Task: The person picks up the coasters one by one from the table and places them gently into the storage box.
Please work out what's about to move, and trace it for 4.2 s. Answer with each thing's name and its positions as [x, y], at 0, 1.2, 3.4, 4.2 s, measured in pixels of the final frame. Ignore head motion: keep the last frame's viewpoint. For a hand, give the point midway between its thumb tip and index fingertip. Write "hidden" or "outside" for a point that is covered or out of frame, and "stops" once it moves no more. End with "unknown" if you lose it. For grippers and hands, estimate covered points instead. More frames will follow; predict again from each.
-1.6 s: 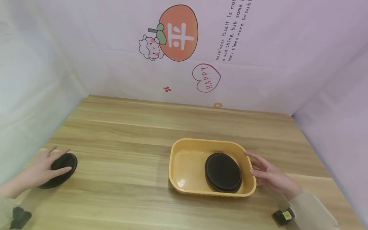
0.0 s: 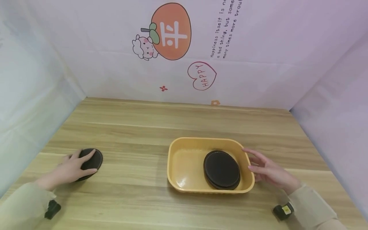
round black coaster: [86, 164] [106, 165] [129, 147] [160, 136]
left hand: [99, 160] [113, 158] [121, 140] [153, 127]

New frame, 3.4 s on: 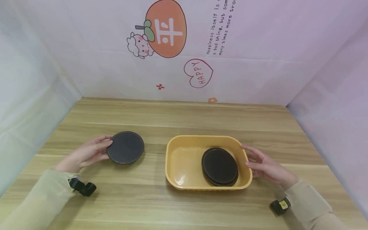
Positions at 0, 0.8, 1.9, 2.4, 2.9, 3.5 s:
round black coaster: [125, 147] [157, 134] [220, 144] [220, 160] [220, 163] hidden
left hand: [118, 140] [149, 126] [214, 131] [218, 146] [216, 149] unknown

